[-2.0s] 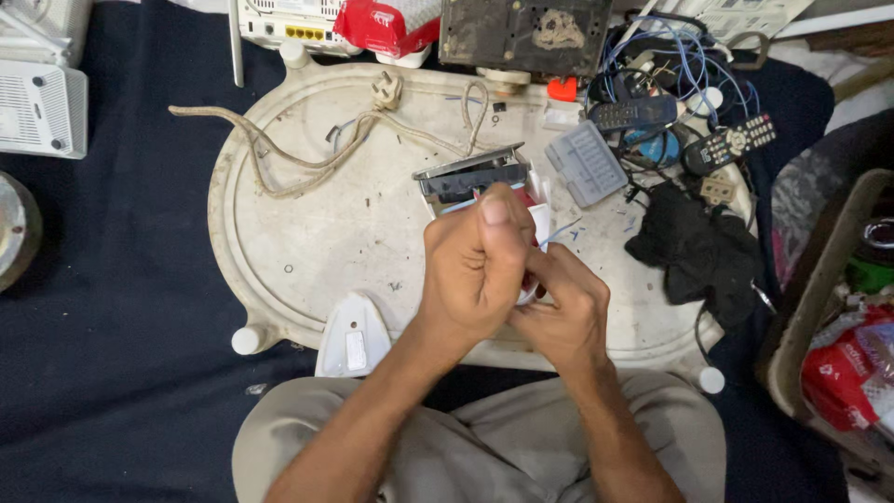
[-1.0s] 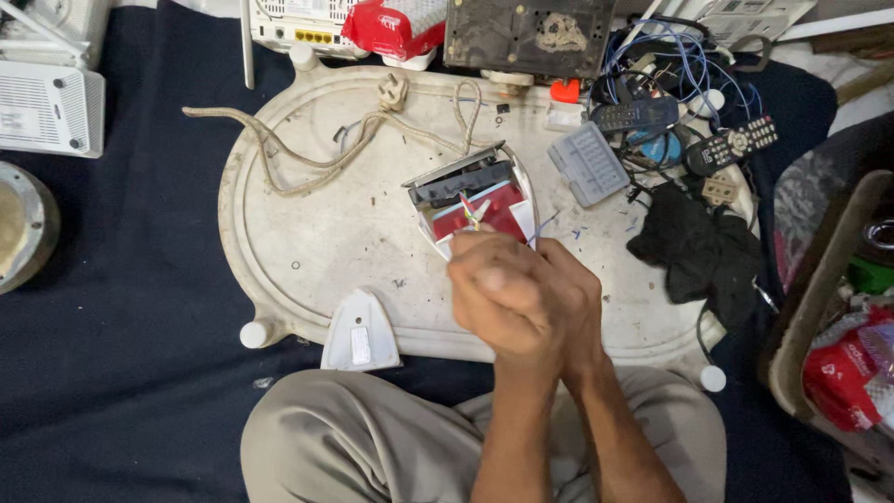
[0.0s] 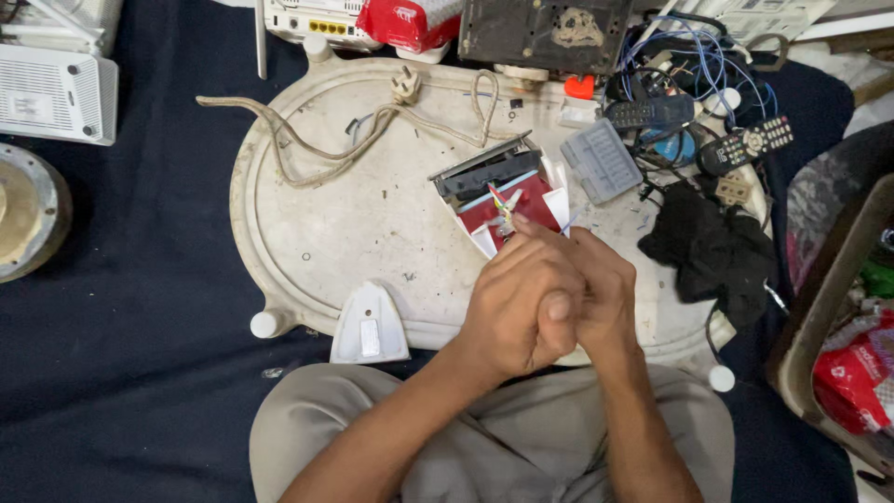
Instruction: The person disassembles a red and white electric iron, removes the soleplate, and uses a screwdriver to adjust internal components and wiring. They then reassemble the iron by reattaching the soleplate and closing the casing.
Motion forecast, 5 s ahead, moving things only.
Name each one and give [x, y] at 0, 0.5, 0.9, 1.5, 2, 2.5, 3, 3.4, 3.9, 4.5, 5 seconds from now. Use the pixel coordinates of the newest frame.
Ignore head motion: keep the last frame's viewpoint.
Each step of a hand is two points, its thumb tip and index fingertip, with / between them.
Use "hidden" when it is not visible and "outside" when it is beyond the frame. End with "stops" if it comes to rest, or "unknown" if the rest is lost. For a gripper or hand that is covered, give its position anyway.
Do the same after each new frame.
red and white electric iron: [506, 208] [506, 210] [507, 204] [502, 200] [505, 197] [503, 199] [498, 194] [506, 182] [515, 187] stops
green-handled screwdriver: hidden [490, 255] [503, 245] [529, 203] [525, 202] [515, 208] [538, 204] [550, 230] [565, 215] [554, 213] [557, 218]
left hand: [567, 283]/[564, 296] [502, 262]/[508, 225] [544, 255]/[536, 215] [542, 205]/[536, 166] [535, 200]/[533, 166] [529, 201]/[522, 170] [543, 210]/[536, 175] [545, 232]/[545, 185] [555, 222]/[569, 166] [556, 215]/[580, 155] [560, 221]/[597, 178]
right hand: [532, 273]/[533, 226] [505, 281]/[523, 224] [502, 267]/[536, 211] [506, 267]/[540, 215] [507, 274]/[527, 241] [510, 273]/[527, 240] [515, 271]/[536, 236] [518, 266]/[540, 235] [520, 267]/[545, 222] [524, 267]/[548, 222] [509, 262]/[540, 217]

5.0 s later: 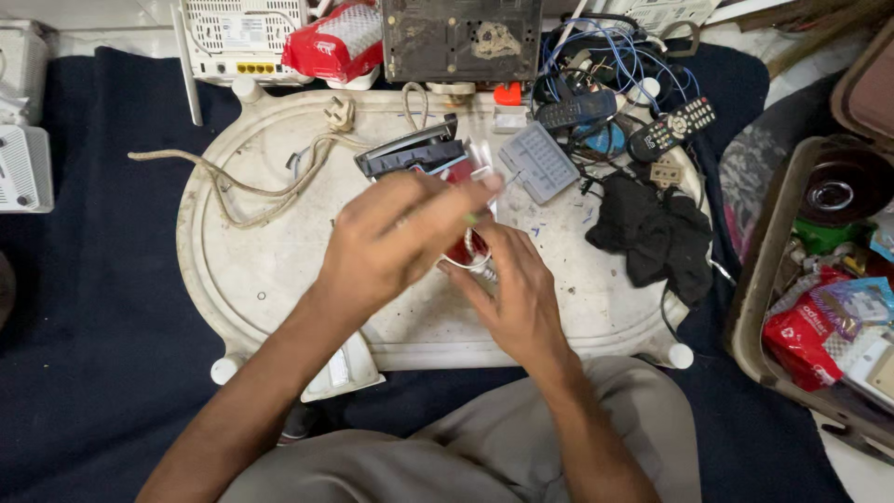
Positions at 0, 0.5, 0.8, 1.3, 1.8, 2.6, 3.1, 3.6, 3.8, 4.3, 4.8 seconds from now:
red and white electric iron: [444, 189] [429, 184] [429, 196] [425, 205] [424, 215] [421, 212] [416, 218] [422, 199] [428, 203] [437, 214] [436, 215]
green-handled screwdriver: [471, 219] [437, 214] hidden hidden hidden hidden [314, 226] [353, 269] [410, 286] [422, 307] [422, 307]
left hand: [480, 221]/[495, 178] [473, 206]/[460, 180] [450, 189]/[452, 221] [448, 200]/[455, 229] [393, 176]/[417, 212] [461, 272]/[469, 269] [322, 197]/[338, 186] [348, 238]/[339, 215] [411, 253]/[397, 250] [423, 278]/[392, 269] [377, 269]/[343, 260]
right hand: [453, 268]/[474, 220] [454, 266]/[474, 214] [441, 286]/[457, 238] [451, 291]/[454, 241] [444, 291]/[442, 239] [466, 302]/[459, 269] [443, 287]/[430, 238] [437, 262]/[449, 204] [430, 268]/[442, 207] stops

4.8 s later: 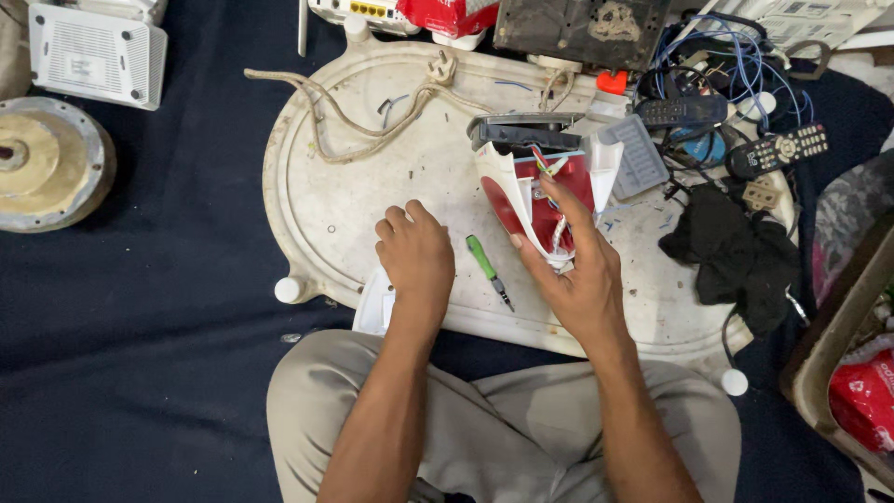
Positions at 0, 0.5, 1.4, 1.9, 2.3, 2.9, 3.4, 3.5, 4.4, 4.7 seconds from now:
left hand: [447, 231]/[417, 215] [421, 246]/[408, 235] [424, 255]/[417, 250] [424, 252]/[413, 246] [429, 214]/[422, 210] [528, 216]/[528, 196] [535, 212]/[542, 189] [533, 204]/[540, 183] [522, 199]/[528, 181] [523, 207]/[533, 181]
right hand: [517, 240]/[552, 182] [519, 244]/[551, 184] [511, 250]/[559, 192] [514, 248]/[558, 190] [511, 250]/[555, 191] [512, 253]/[557, 193] [510, 250]/[556, 203] [511, 250]/[556, 204] [526, 246]/[554, 193] [523, 248]/[551, 196]

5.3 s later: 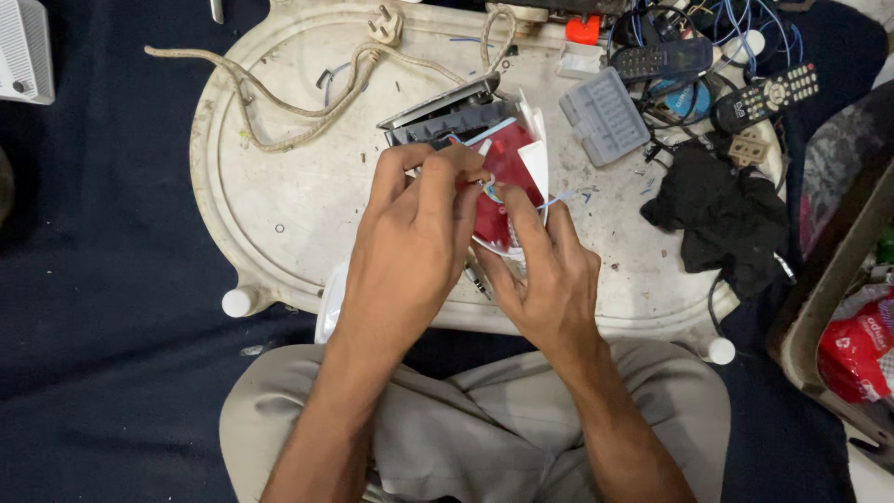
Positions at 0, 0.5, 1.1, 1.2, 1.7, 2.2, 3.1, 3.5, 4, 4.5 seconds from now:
red and white electric iron: [485, 170] [483, 178] [484, 178] [484, 173] [488, 172] [496, 179] [499, 183] [503, 180] [501, 173] [499, 171]
left hand: [477, 194]/[469, 160] [474, 193]/[469, 157] [467, 216]/[482, 179] [462, 215]/[480, 173] [468, 211]/[490, 167] [485, 217]/[497, 176] [493, 231]/[504, 186] [499, 234]/[512, 184] [501, 189]/[500, 168] [509, 193]/[502, 175]
right hand: [482, 245]/[509, 184] [482, 249]/[512, 190] [473, 249]/[507, 190] [474, 245]/[506, 186] [489, 244]/[514, 193] [494, 243]/[519, 195] [498, 244]/[522, 198] [490, 229]/[531, 196] [500, 231]/[528, 173] [503, 232]/[524, 180]

